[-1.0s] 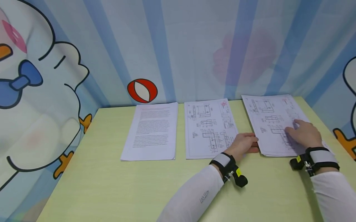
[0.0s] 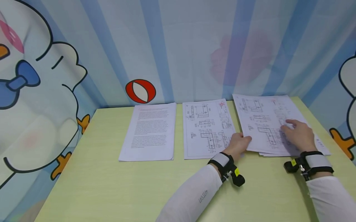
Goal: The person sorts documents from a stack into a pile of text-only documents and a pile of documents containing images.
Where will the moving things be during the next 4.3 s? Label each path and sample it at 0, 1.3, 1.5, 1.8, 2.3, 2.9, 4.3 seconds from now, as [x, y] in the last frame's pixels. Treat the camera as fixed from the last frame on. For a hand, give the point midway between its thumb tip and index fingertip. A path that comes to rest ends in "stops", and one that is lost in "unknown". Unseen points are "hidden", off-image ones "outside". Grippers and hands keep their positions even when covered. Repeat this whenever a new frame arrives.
sheet with mechanical part drawings: [265, 122] [234, 114] [223, 117] [212, 122] [210, 126] stops
left hand: [246, 135] [206, 120] [197, 125] [189, 133] [184, 136] [185, 134] [233, 130]
right hand: [277, 122] [249, 112] [238, 114] [227, 121] [229, 123] [226, 131] [280, 122]

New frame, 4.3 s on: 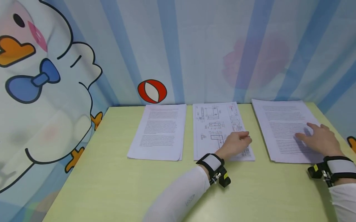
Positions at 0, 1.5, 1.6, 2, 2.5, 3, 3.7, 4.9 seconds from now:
plain text sheet: [289, 129] [275, 128] [273, 127] [264, 117] [238, 108] [204, 107] [172, 112] [162, 130]
left hand: [245, 134] [253, 138] [251, 138] [239, 131] [213, 125] [182, 128] [150, 130] [137, 140]
right hand: [295, 128] [284, 132] [282, 131] [280, 122] [253, 118] [221, 119] [191, 123] [180, 139]

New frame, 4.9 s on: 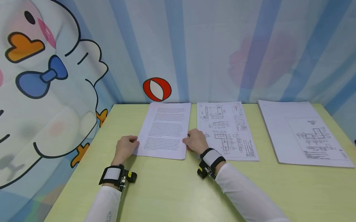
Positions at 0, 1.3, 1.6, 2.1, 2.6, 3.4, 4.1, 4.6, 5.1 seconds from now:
left hand: [141, 138] [159, 124] [182, 126] [210, 126] [229, 130] [261, 138] [266, 140] stops
right hand: [184, 138] [203, 127] [219, 124] [251, 119] [278, 123] [300, 129] [303, 133] stops

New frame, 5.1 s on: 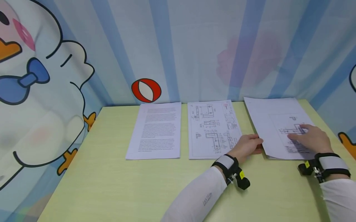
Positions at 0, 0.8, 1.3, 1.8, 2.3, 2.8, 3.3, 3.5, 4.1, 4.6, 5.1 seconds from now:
sheet with small corner diagram: [280, 126] [281, 127] [276, 126] [268, 126] [262, 120] [243, 110] [219, 115] [215, 120] [215, 127] stops
left hand: [256, 136] [256, 139] [251, 140] [244, 137] [234, 131] [214, 125] [193, 129] [189, 132] [188, 137] [189, 140] [200, 127]
right hand: [288, 130] [285, 130] [281, 129] [274, 128] [271, 122] [260, 113] [238, 116] [233, 121] [232, 125] [232, 130] [240, 118]

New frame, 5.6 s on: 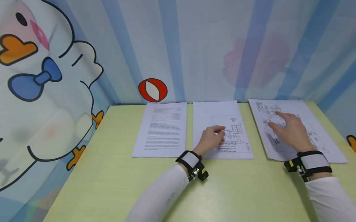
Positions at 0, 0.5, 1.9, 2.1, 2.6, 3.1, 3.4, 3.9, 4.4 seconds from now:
sheet with large circuit schematic: [289, 128] [289, 128] [273, 125] [269, 121] [248, 109] [230, 108] [223, 114] [221, 126] [220, 128]
left hand: [221, 128] [245, 134] [251, 135] [246, 133] [224, 125] [205, 126] [199, 128] [196, 135] [195, 137]
right hand: [266, 117] [284, 122] [281, 127] [277, 126] [265, 117] [246, 117] [241, 121] [239, 126] [240, 127]

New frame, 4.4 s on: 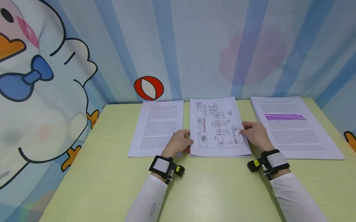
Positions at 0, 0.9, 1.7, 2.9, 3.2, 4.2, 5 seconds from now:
text sheet with purple highlighting: [289, 125] [289, 125] [289, 125] [289, 125] [289, 125] [264, 120] [221, 112]
left hand: [191, 135] [196, 130] [242, 132] [260, 140] [261, 139] [242, 132] [207, 124]
right hand: [237, 125] [242, 118] [281, 110] [300, 127] [302, 126] [277, 122] [243, 115]

